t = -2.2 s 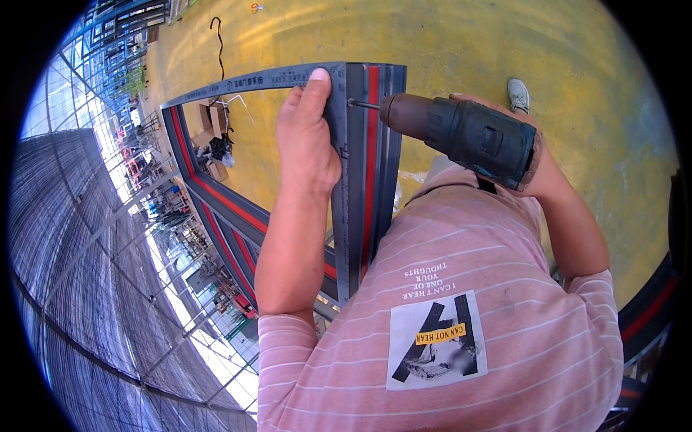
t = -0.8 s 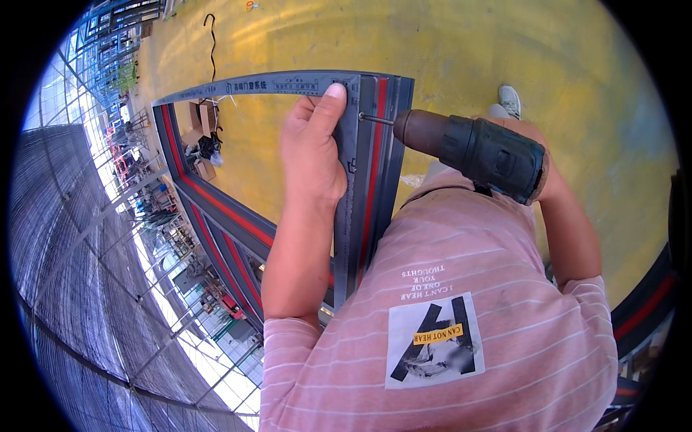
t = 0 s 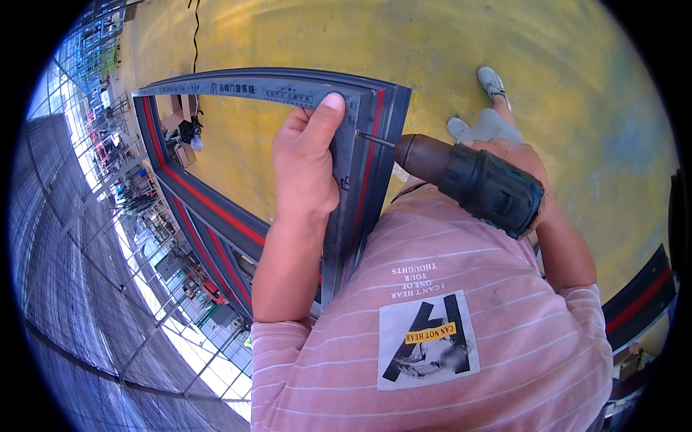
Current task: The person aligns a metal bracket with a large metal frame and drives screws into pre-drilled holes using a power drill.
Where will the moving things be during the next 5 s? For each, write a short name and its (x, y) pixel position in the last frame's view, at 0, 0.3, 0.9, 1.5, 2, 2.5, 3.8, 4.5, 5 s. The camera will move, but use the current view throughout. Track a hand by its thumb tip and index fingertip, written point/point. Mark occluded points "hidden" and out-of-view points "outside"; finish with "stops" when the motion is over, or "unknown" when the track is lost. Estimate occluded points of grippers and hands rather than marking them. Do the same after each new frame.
cordless power drill: (474, 180) (521, 137) (456, 68) (397, 29) (384, 8) outside (447, 159) (447, 156) (467, 222)
handful of metal screws: hidden hidden (330, 163) (338, 166) (338, 163) (331, 157) hidden (310, 137) (331, 234)
left hand: (336, 93)/(341, 102) (333, 95)/(335, 105) (362, 144)/(356, 137) (375, 150)/(366, 144) (376, 146)/(366, 144) (372, 132)/(360, 137) (319, 97)/(316, 98) (308, 95)/(325, 93) (329, 196)/(342, 182)
right hand: (482, 199)/(469, 146) (513, 170)/(510, 146) (502, 74)/(465, 62) (447, 8)/(395, 18) outside/(350, 14) outside (456, 189)/(451, 158) (481, 156)/(455, 115) (466, 249)/(462, 202)

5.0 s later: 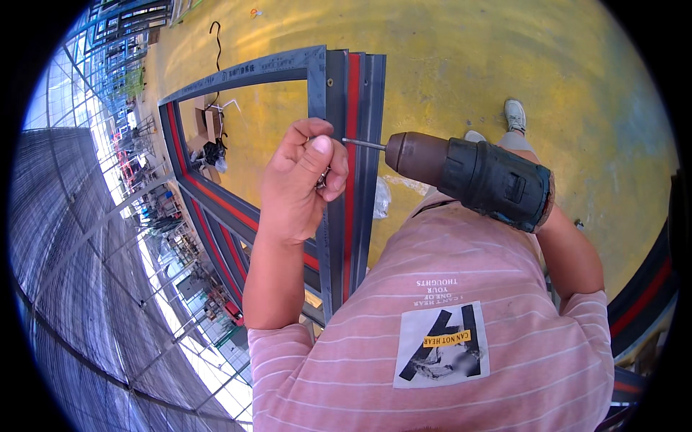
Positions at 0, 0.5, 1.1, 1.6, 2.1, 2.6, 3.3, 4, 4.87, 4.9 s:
cordless power drill: (476, 176) (479, 178) (453, 111) (454, 92) (448, 100) (445, 101) (443, 16) (416, 10) outside outside
handful of metal screws: (322, 179) (305, 144) (289, 110) hidden hidden hidden (312, 86) hidden hidden hidden
small silver screw: hidden (355, 154) (365, 82) (368, 78) (367, 80) (366, 82) hidden hidden hidden hidden
left hand: (317, 134)/(332, 126) (343, 147)/(358, 141) (281, 68)/(300, 72) (307, 52)/(324, 54) (308, 52)/(323, 56) (306, 55)/(321, 58) (335, 62)/(333, 83) (373, 41)/(371, 99) (329, 214)/(371, 187) (368, 207)/(401, 184)
right hand: (479, 206)/(467, 156) (481, 223)/(471, 185) (448, 143)/(444, 119) (448, 129)/(448, 116) (450, 134)/(443, 111) (455, 132)/(450, 110) (469, 38)/(441, 27) outside/(422, 3) outside outside

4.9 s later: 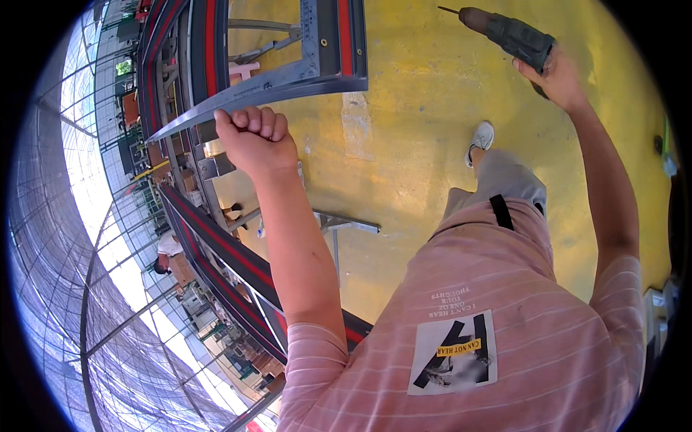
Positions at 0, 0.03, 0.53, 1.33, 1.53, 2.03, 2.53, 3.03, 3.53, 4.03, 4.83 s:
cordless power drill: (515, 39) (521, 46) (439, 172) (378, 132) (377, 133) (377, 124) (370, 127) (379, 154) (398, 227) (428, 273) (402, 272)
handful of metal screws: hidden hidden hidden hidden hidden hidden hidden (391, 170) (386, 248) hidden hidden
small silver screw: hidden hidden hidden hidden hidden hidden hidden hidden (390, 230) (429, 308) (396, 273)
left hand: (219, 112)/(243, 128) (239, 123)/(257, 138) (411, 162)/(427, 159) (346, 142)/(380, 158) (341, 142)/(377, 156) (341, 133)/(377, 154) (340, 132)/(366, 150) (381, 151)/(390, 149) (363, 242)/(374, 235) (413, 319)/(423, 310) (391, 344)/(388, 336)
right hand: (519, 60)/(512, 40) (521, 73)/(514, 52) (472, 193)/(447, 148) (406, 164)/(405, 124) (401, 165)/(402, 124) (401, 161)/(407, 126) (396, 158)/(396, 117) (410, 184)/(401, 136) (424, 244)/(396, 220) (446, 263)/(412, 268) (430, 288)/(408, 272)

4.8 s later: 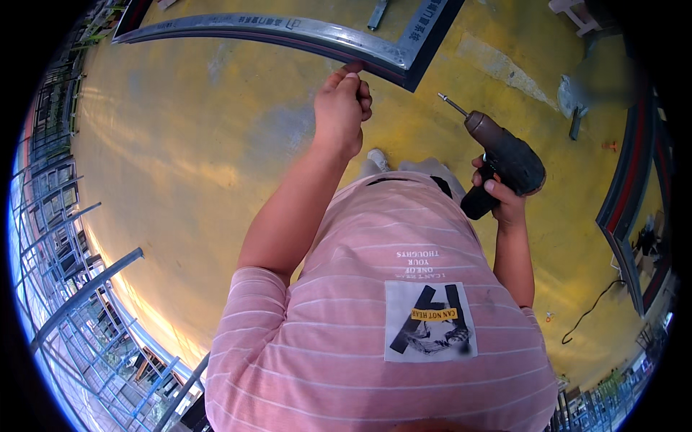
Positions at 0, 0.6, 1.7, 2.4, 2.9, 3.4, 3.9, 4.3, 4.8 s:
cordless power drill: (508, 157) (379, 151) (153, 59) (131, 71) (127, 69) (131, 68) (134, 75) (135, 74) (146, 67)
handful of metal screws: hidden (309, 170) hidden hidden (132, 34) (132, 40) (141, 41) (140, 42) (148, 39)
small silver screw: (443, 97) (312, 155) (137, 54) (137, 38) (134, 36) stops
left hand: (354, 76)/(361, 69) (297, 147)/(310, 151) (118, 79)/(123, 77) (135, 31)/(137, 34) (136, 28)/(137, 34) (137, 33)/(138, 38) (145, 37)/(148, 40) (145, 40)/(147, 42) (151, 35)/(154, 41)
right hand: (489, 184)/(489, 147) (382, 180)/(372, 153) (150, 75)/(149, 67) (127, 72)/(132, 69) (121, 69)/(132, 63) (123, 69)/(135, 63) (127, 79)/(137, 73) (130, 78)/(134, 75) (139, 67)/(146, 64)

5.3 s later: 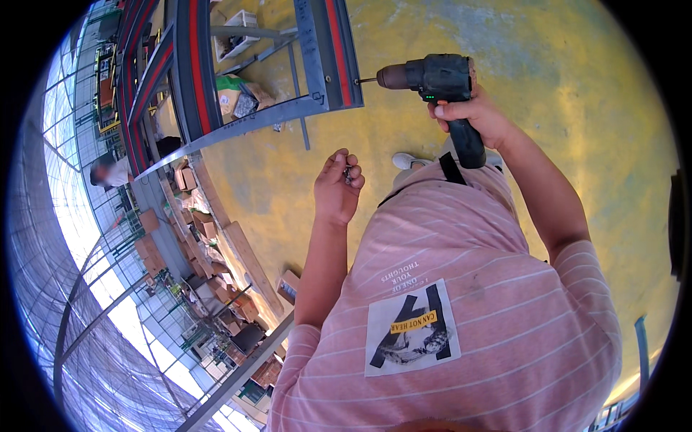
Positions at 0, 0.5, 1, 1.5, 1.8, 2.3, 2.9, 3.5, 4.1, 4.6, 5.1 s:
cordless power drill: (436, 79) (446, 70) (498, 134) (442, 194) (374, 205) (350, 173) (345, 183) (349, 168) (356, 163) (352, 161) (347, 174)
handful of metal screws: (348, 173) (334, 180) hidden hidden hidden hidden hidden hidden hidden hidden hidden
small silver screw: hidden hidden (356, 109) (384, 58) (341, 120) (326, 100) (311, 119) (323, 102) (326, 96) (327, 93) (317, 113)
left hand: (340, 156)/(345, 151) (324, 163)/(329, 153) (346, 91)/(363, 94) (314, 52)/(341, 61) (324, 72)/(328, 79) (339, 73)/(341, 81) (340, 72)/(339, 69) (338, 64)/(346, 69) (336, 66)/(345, 73) (335, 67)/(341, 72) (336, 70)/(344, 78)
right hand: (440, 110)/(433, 99) (458, 102)/(441, 82) (476, 163)/(473, 138) (390, 192)/(415, 156) (345, 202)/(366, 183) (325, 174)/(346, 163) (315, 188)/(330, 177) (325, 176)/(350, 166) (331, 171)/(362, 166) (331, 169)/(349, 162) (321, 186)/(338, 178)

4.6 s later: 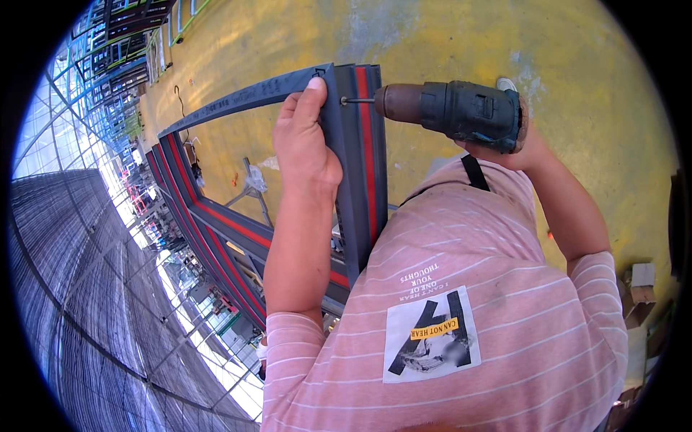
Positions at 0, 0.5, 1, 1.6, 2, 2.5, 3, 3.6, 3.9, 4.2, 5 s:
cordless power drill: (456, 112) (459, 106) (460, 107) (456, 118) (454, 119) (457, 115) (532, 82) (404, 16) (376, 7) (375, 1) (360, 1)
handful of metal screws: hidden hidden hidden hidden hidden hidden (331, 115) (335, 131) (337, 142) (336, 135) (339, 135)
left hand: (313, 83)/(325, 82) (312, 79)/(329, 78) (315, 80)/(331, 79) (316, 82)/(321, 81) (315, 83)/(319, 90) (320, 78)/(339, 82) (347, 84)/(348, 100) (356, 91)/(357, 114) (365, 111)/(358, 122) (363, 103)/(354, 121) (370, 101)/(355, 120)
right hand: (464, 147)/(456, 115) (472, 153)/(466, 124) (471, 150)/(459, 120) (473, 148)/(463, 117) (467, 143)/(449, 99) (477, 145)/(457, 104) (531, 114)/(517, 87) (436, 2)/(394, 12) outside outside outside/(344, 13)

